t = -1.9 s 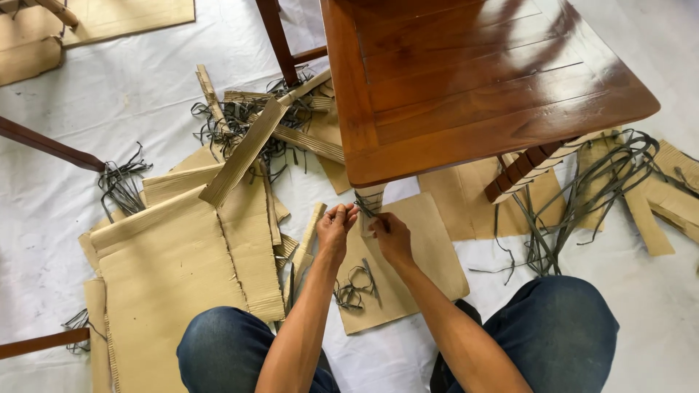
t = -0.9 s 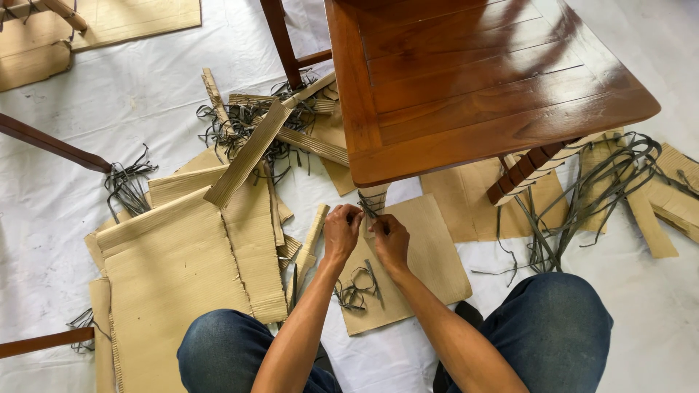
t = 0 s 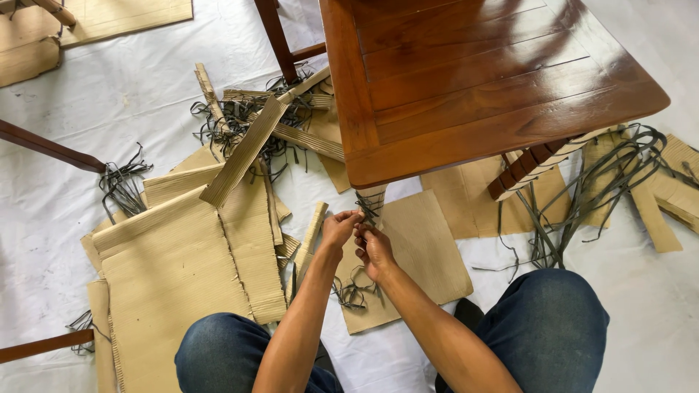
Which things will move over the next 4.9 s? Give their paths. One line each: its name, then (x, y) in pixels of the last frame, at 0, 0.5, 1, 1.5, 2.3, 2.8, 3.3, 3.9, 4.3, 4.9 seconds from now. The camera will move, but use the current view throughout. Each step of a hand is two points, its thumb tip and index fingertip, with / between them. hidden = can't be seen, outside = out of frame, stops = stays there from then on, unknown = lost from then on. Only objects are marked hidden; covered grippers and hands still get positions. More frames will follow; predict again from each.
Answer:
dark tying strip: (368, 284) (368, 284) (368, 284) (368, 284) (368, 284) (367, 266) (368, 262) (390, 213) (375, 210) (351, 204)
left hand: (364, 216)/(362, 215) (364, 218)/(362, 220) (364, 219)/(357, 217) (359, 219)/(358, 220) (351, 214)/(348, 214) (357, 278)/(359, 272) (367, 268)/(375, 262) (347, 223)/(346, 214) (362, 190)/(360, 186) (339, 213)/(343, 216)
right hand: (359, 227)/(359, 226) (366, 221)/(368, 222) (369, 218)/(368, 222) (370, 221)/(365, 224) (387, 219)/(384, 222) (378, 274)/(378, 272) (372, 265)/(370, 257) (402, 209)/(396, 210) (388, 187)/(388, 190) (388, 210)/(384, 211)

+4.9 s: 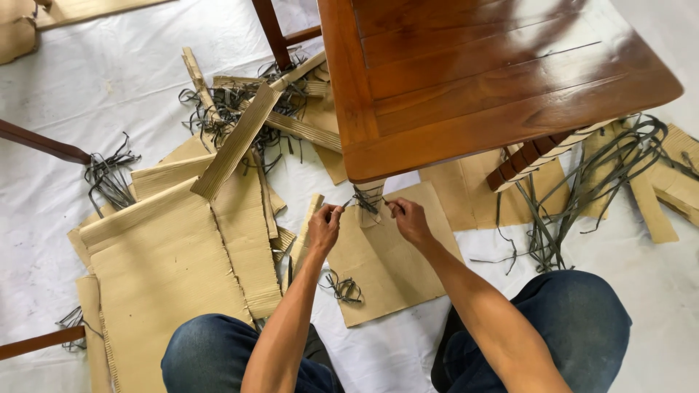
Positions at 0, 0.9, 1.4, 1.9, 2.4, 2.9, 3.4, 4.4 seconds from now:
dark tying strip: (352, 200) (353, 218) (357, 225) (364, 236) (364, 230) (366, 231) (367, 225) (368, 219)
left hand: (339, 208)/(343, 211) (342, 231)/(346, 229) (352, 240)/(355, 238) (367, 244)/(370, 243) (362, 233)/(359, 238) (361, 225)/(360, 224) (367, 221)/(369, 229) (350, 210)/(349, 216)
right hand: (389, 205)/(386, 206) (387, 242)/(387, 243) (378, 239)/(378, 239) (376, 236)/(369, 232) (371, 240)/(364, 233) (369, 235)/(370, 233) (374, 229)/(371, 230) (389, 222)/(387, 225)

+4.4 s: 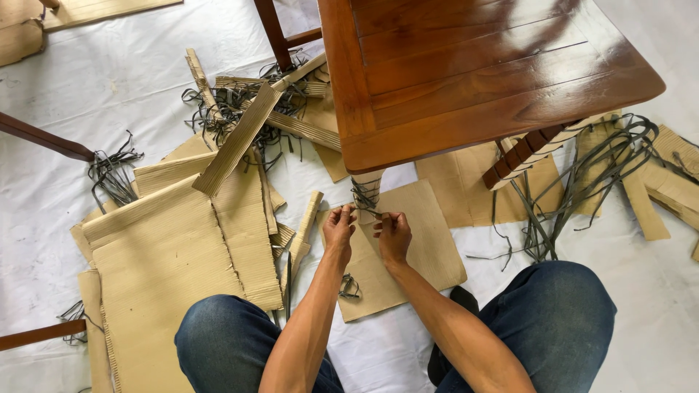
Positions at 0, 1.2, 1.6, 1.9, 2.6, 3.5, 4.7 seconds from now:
left hand: (348, 204)/(347, 210) (341, 201)/(342, 203) (341, 200)/(341, 201) (358, 208)/(355, 204) (361, 210)/(361, 211) (362, 211)/(360, 210) (356, 205)/(354, 205)
right hand: (385, 214)/(383, 217) (374, 212)/(370, 215) (375, 211)/(373, 214) (369, 213)/(368, 215) (361, 218)/(358, 219) (366, 209)/(365, 214) (375, 209)/(368, 212)

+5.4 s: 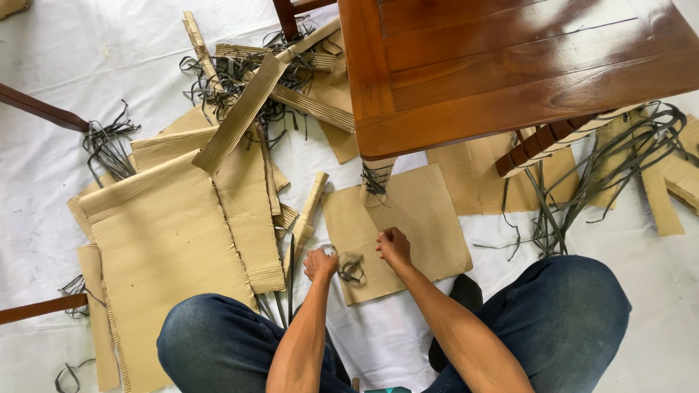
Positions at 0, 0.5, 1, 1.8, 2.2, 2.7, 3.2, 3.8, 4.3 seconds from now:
dark tying strip: (330, 251) (374, 222) (372, 208) (371, 188) (353, 192) (351, 194) (368, 211) (362, 211) (360, 205)
left hand: (336, 254)/(328, 253) (368, 234)/(375, 220) (354, 174)/(353, 156) (352, 188)/(351, 187) (344, 210)/(345, 210) (336, 212)/(336, 212) (362, 223)/(365, 222) (362, 218)/(362, 221) (353, 201)/(357, 200)
right hand: (380, 234)/(380, 236) (381, 223)/(377, 224) (391, 170)/(389, 180) (385, 188)/(385, 185) (388, 216)/(380, 204) (391, 209)/(383, 202) (380, 209)/(376, 207) (368, 212)/(362, 207) (364, 211)/(362, 209)

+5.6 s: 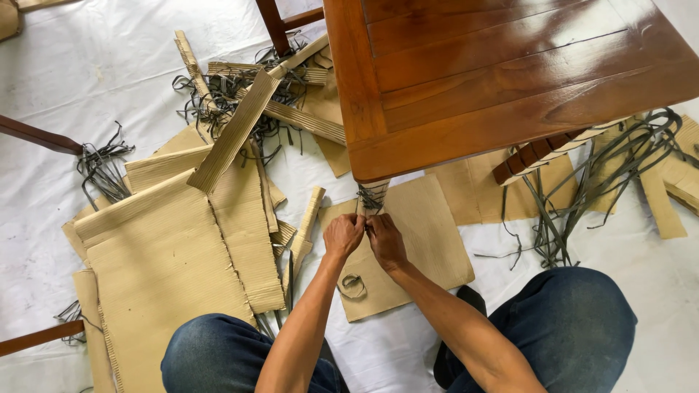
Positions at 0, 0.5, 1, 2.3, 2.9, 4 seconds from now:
left hand: (361, 217)/(358, 230) (352, 215)/(350, 216) (344, 204)/(344, 205) (363, 214)/(361, 214) stops
right hand: (367, 226)/(367, 225) (375, 220)/(378, 223) (391, 221)/(393, 222) (367, 221)/(363, 221) (368, 220)/(368, 221) (370, 214)/(366, 218)

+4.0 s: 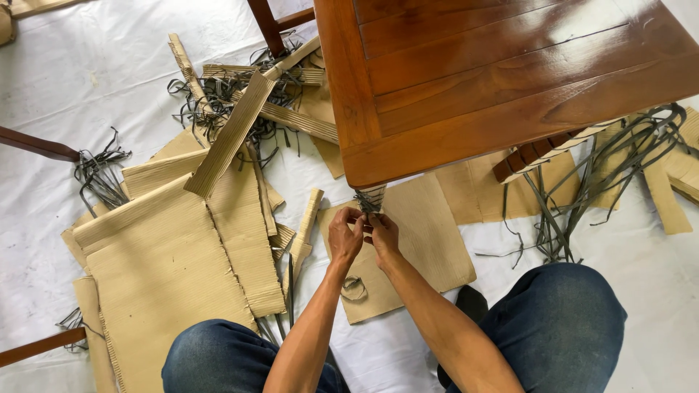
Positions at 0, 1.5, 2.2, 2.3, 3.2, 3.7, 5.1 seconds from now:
dark tying strip: (365, 215) (381, 235) (381, 235) (381, 235) hidden hidden hidden
dark tying strip: (353, 288) (370, 278) (422, 257) (428, 254) (384, 223) (357, 213) (357, 225)
left hand: (365, 218)/(362, 217) (384, 296)/(383, 289) (379, 285)/(378, 281) (371, 275)/(370, 270) (365, 219)/(363, 222) (352, 229)/(355, 230) (361, 233)/(366, 240)
right hand: (370, 215)/(366, 219) (382, 267)/(384, 271) (423, 254)/(420, 254) (432, 254)/(428, 253) (410, 211)/(406, 210) (404, 229)/(404, 230) (364, 235)/(357, 225)

